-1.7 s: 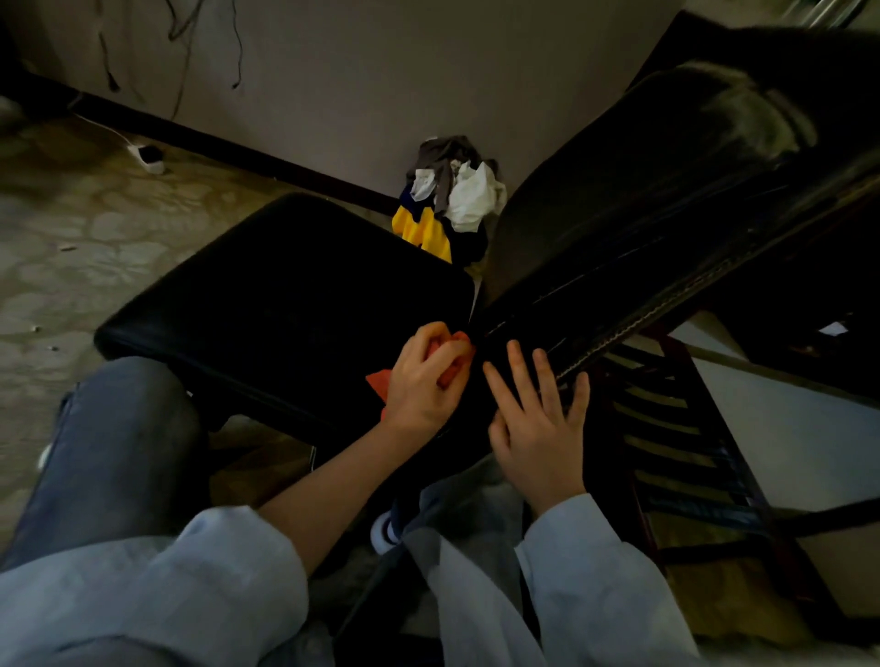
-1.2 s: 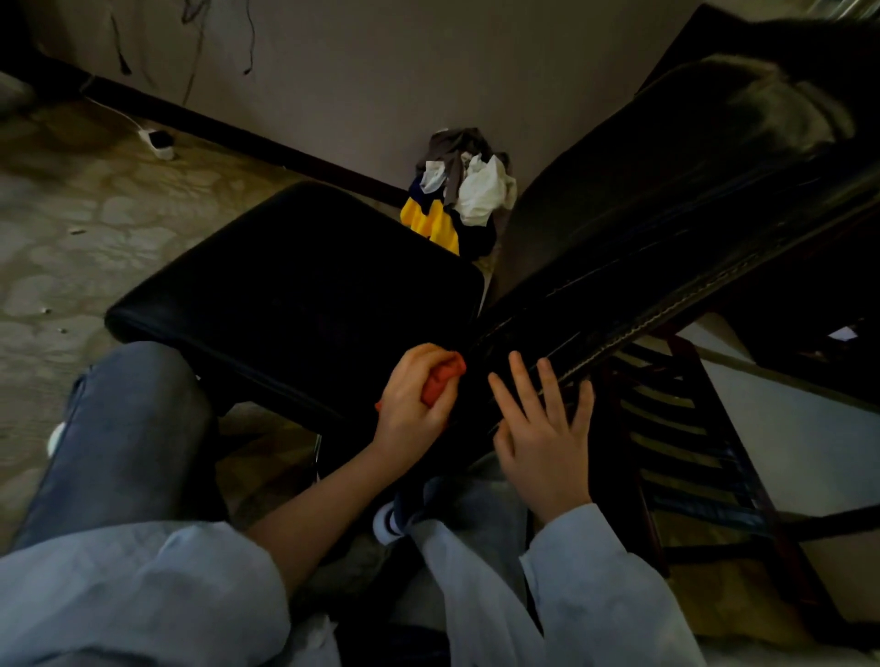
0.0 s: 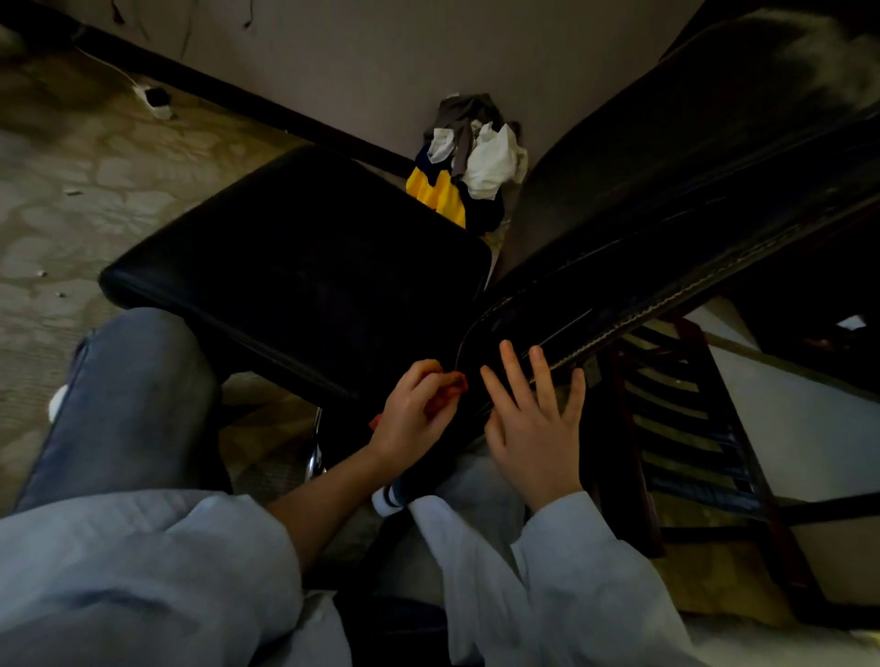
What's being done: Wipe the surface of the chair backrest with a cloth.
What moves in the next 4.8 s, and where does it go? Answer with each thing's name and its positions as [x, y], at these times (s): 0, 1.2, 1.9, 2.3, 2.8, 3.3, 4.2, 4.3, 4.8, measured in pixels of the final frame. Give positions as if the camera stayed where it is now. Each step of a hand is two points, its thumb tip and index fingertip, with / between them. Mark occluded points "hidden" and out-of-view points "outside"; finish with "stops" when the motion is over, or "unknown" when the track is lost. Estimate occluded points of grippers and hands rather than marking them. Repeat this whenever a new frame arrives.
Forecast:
red-orange cloth: [439, 397] [454, 374] [458, 357] [560, 274] [565, 306] [557, 320] [510, 352] [533, 329] [456, 357]
left hand: [457, 391]/[460, 370] [468, 375]/[464, 366] [482, 361]/[479, 342] [583, 284]/[600, 262] [580, 322]/[598, 299] [561, 329]/[583, 263] [521, 357]/[530, 329] [535, 335]/[546, 297] [531, 365]/[546, 343]
right hand: [499, 407]/[496, 364] [502, 405]/[501, 356] [520, 404]/[524, 351] [546, 396]/[561, 345] [562, 402]/[574, 352] [575, 398]/[599, 338] [557, 410]/[569, 353] [547, 415]/[563, 358] [541, 419]/[551, 368]

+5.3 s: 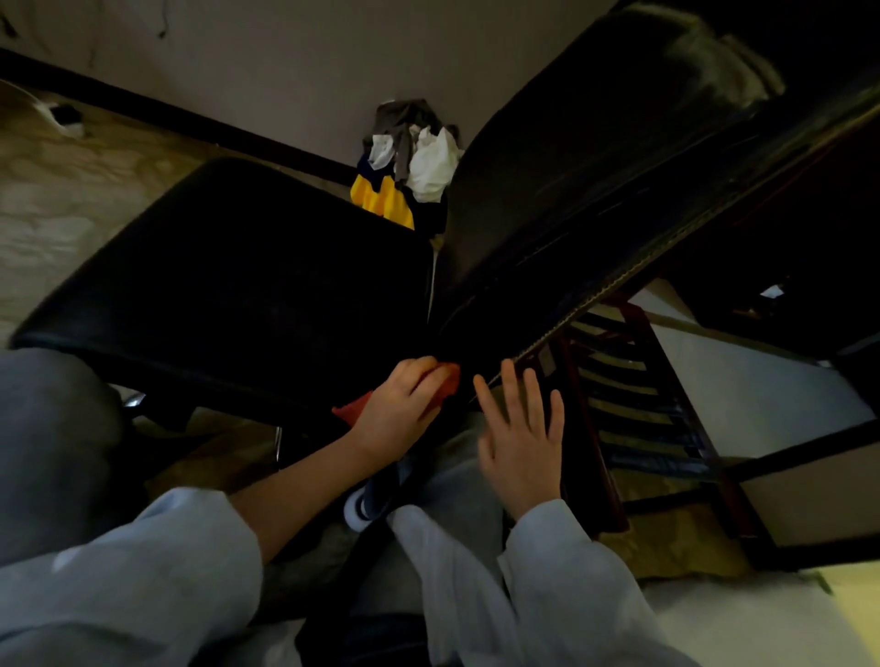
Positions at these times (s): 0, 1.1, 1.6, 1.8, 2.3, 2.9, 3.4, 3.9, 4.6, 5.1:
red-orange cloth: [433, 389] [406, 366] [392, 423] [386, 412] [417, 407] [411, 410] [409, 417] [418, 406] [609, 201] [679, 211]
black leather chair: [454, 254] [454, 254] [454, 254] [454, 254] [454, 254] [454, 254] [454, 254] [454, 254] [467, 230] [486, 248]
left hand: [441, 396]/[448, 360] [413, 367]/[411, 330] [416, 416]/[420, 391] [393, 414]/[389, 396] [426, 402]/[426, 385] [412, 408]/[415, 403] [416, 415]/[417, 402] [428, 401]/[433, 390] [643, 204]/[643, 157] [710, 217]/[706, 166]
right hand: [493, 433]/[487, 370] [471, 441]/[464, 380] [470, 438]/[462, 382] [469, 452]/[460, 394] [459, 456]/[449, 400] [439, 443]/[441, 402] [442, 447]/[445, 403] [451, 447]/[451, 397] [611, 307]/[643, 244] [665, 283]/[684, 233]

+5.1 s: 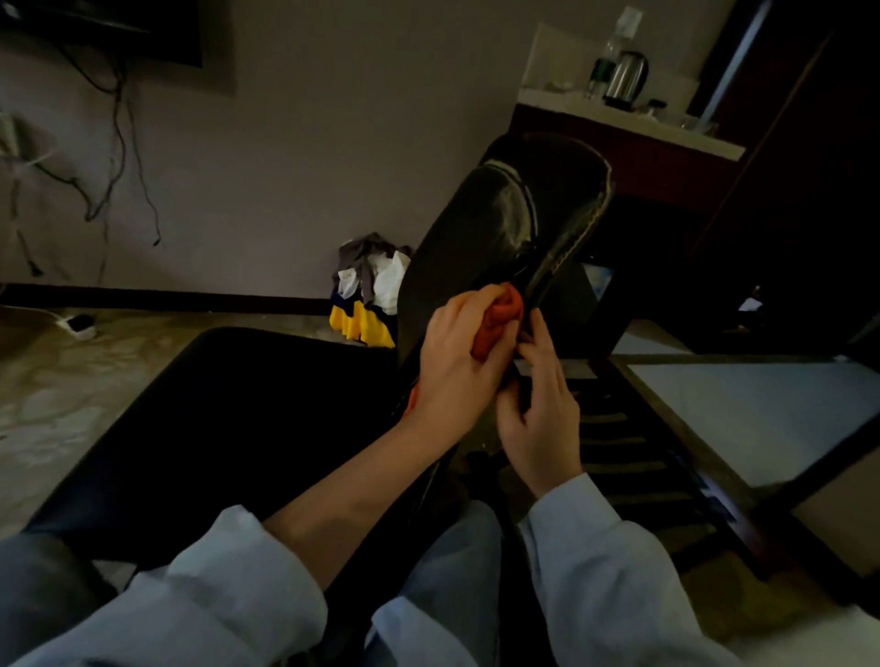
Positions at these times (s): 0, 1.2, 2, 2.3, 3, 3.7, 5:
red-orange cloth: [495, 322] [491, 356] [466, 386] [484, 357] [459, 391] [428, 426] [394, 492]
black leather chair: [419, 358] [423, 361] [414, 358] [412, 353] [409, 354] [401, 360] [393, 377]
left hand: [513, 323]/[504, 287] [509, 348]/[504, 328] [484, 380]/[476, 364] [499, 347]/[491, 332] [471, 383]/[464, 367] [441, 418]/[433, 399] [407, 483]/[399, 476]
right hand: [504, 375]/[509, 334] [514, 377]/[526, 311] [493, 414]/[504, 352] [489, 420]/[504, 358] [476, 452]/[484, 388] [452, 464]/[458, 409] [424, 515]/[425, 447]

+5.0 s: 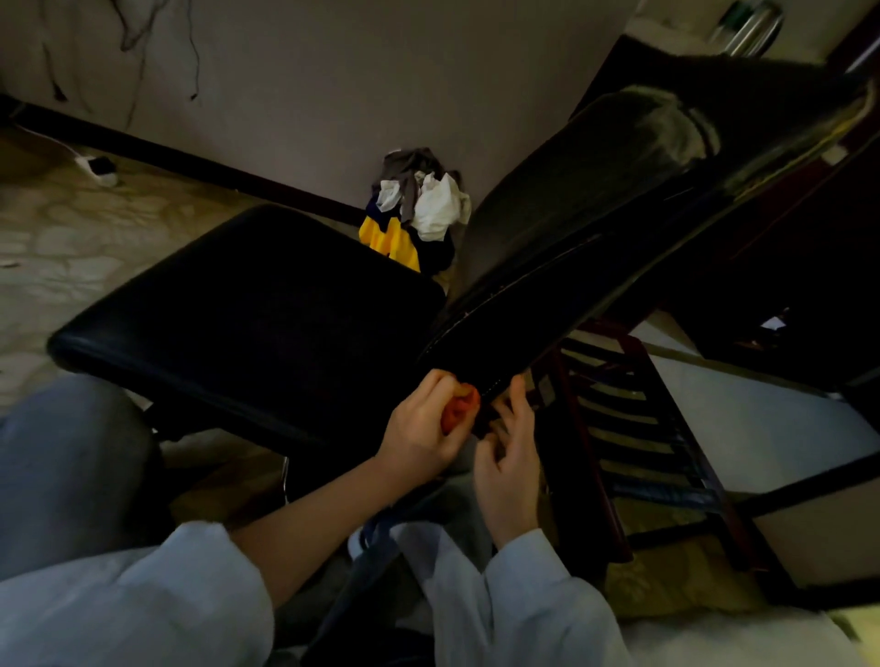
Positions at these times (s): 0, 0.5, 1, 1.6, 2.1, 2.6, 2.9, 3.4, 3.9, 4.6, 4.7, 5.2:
red-orange cloth: [458, 408] [474, 395] [426, 393] [413, 440] [429, 447] [423, 438] [418, 449] [383, 459] [409, 467] [413, 465] [412, 469] [403, 476]
black leather chair: [461, 296] [458, 297] [450, 297] [444, 299] [440, 309] [438, 303] [440, 307] [437, 306] [440, 308] [438, 302] stops
left hand: [475, 403]/[465, 395] [491, 387]/[483, 373] [441, 383]/[436, 374] [428, 434]/[425, 425] [443, 442]/[440, 426] [435, 432]/[432, 417] [434, 440]/[432, 430] [396, 453]/[396, 447] [423, 466]/[414, 458] [427, 461]/[416, 446] [426, 465]/[415, 450] [412, 477]/[403, 471]
right hand: [485, 438]/[514, 370] [483, 442]/[501, 380] [466, 458]/[485, 393] [446, 482]/[461, 417] [439, 492]/[459, 423] [427, 494]/[451, 426] [417, 497]/[452, 425] [408, 501]/[450, 430] [417, 503]/[454, 435] stops

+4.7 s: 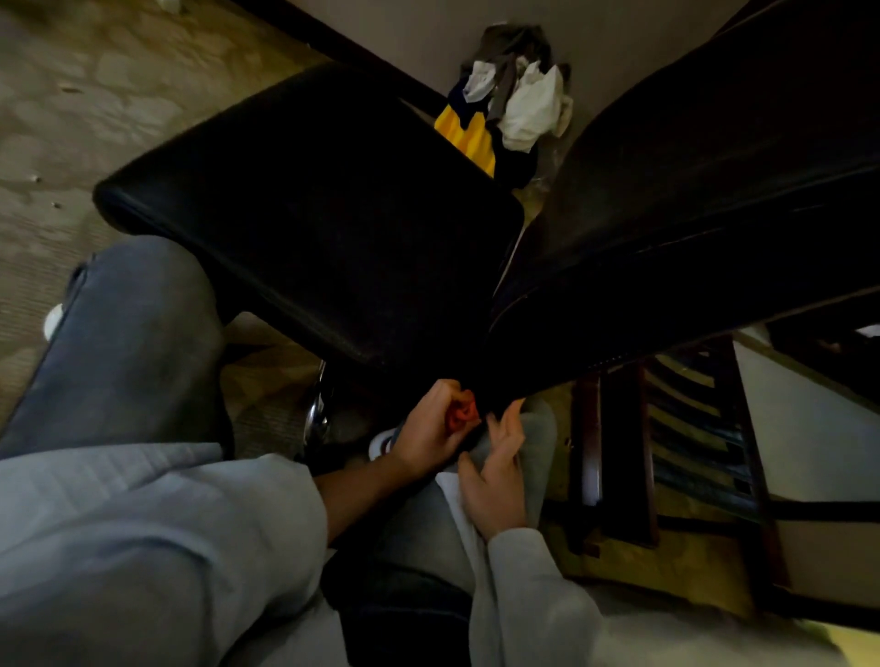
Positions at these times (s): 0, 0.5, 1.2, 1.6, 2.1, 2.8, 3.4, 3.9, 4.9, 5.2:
red-orange cloth: [461, 414] [446, 416] [433, 374] [444, 386] [458, 380] [450, 380] [464, 346] [537, 277] [692, 297] [634, 324]
black leather chair: [536, 231] [531, 231] [534, 233] [530, 231] [529, 231] [527, 229] [534, 229] [538, 219] [625, 215] [628, 225]
left hand: [476, 414]/[467, 395] [457, 420]/[448, 411] [445, 369]/[441, 367] [452, 380]/[449, 383] [468, 379]/[476, 372] [462, 380]/[467, 375] [476, 331]/[480, 321] [564, 260]/[566, 237] [878, 313]/outside [734, 340]/[779, 307]
right hand: [460, 457]/[515, 397] [462, 454]/[514, 397] [447, 449]/[484, 391] [447, 443]/[468, 382] [460, 444]/[476, 386] [464, 441]/[476, 385] [467, 444]/[491, 383] [465, 445]/[482, 383] [649, 364]/[749, 336] [651, 385]/[761, 323]

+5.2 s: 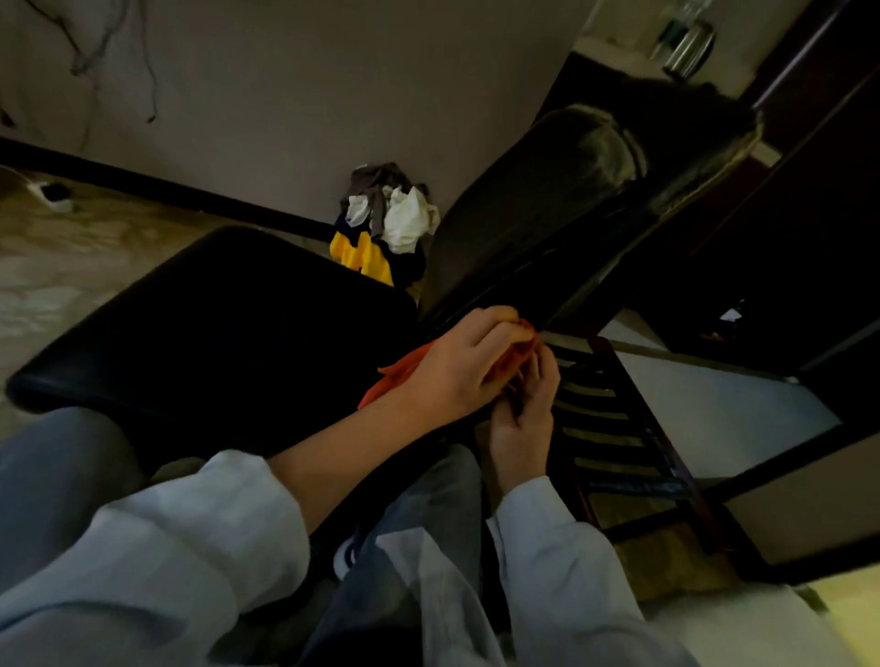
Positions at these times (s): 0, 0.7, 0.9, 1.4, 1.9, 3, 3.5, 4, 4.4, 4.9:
red-orange cloth: [461, 360] [522, 260] [483, 260] [541, 250] [510, 250] [538, 184] [538, 189] [532, 181] [547, 191] [554, 178]
black leather chair: [440, 300] [474, 276] [474, 272] [484, 250] [483, 254] [488, 222] [482, 222] [489, 221] stops
left hand: [523, 352]/[530, 325] [623, 178]/[626, 166] [583, 168]/[574, 169] [620, 205]/[623, 184] [559, 183]/[559, 179] [632, 171]/[628, 168] [591, 132]/[589, 129] [632, 168]/[636, 162] [597, 135]/[604, 127] [621, 124]/[611, 99]
right hand: [499, 400]/[533, 337] [589, 237]/[638, 184] [586, 238]/[628, 185] [610, 234]/[643, 187] [622, 217]/[652, 172] [595, 209]/[651, 170] [599, 201]/[641, 162] [597, 208]/[648, 160] [600, 201]/[646, 155] [599, 201]/[646, 159]

